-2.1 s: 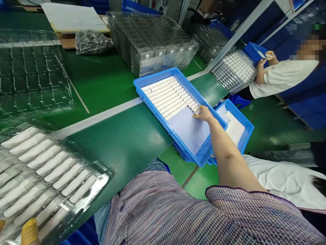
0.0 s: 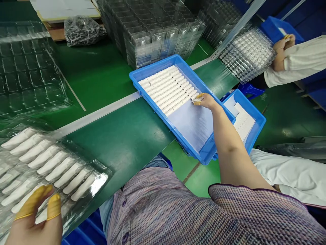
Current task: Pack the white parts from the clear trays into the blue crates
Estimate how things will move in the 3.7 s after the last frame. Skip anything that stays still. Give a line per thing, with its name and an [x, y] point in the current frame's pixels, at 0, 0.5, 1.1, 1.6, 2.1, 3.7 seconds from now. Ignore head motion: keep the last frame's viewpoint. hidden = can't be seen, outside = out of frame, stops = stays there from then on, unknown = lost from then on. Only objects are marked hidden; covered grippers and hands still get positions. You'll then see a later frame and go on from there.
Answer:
bunch of white plastic parts: hidden [195, 96] [197, 97] [141, 167] [128, 171] [127, 169]

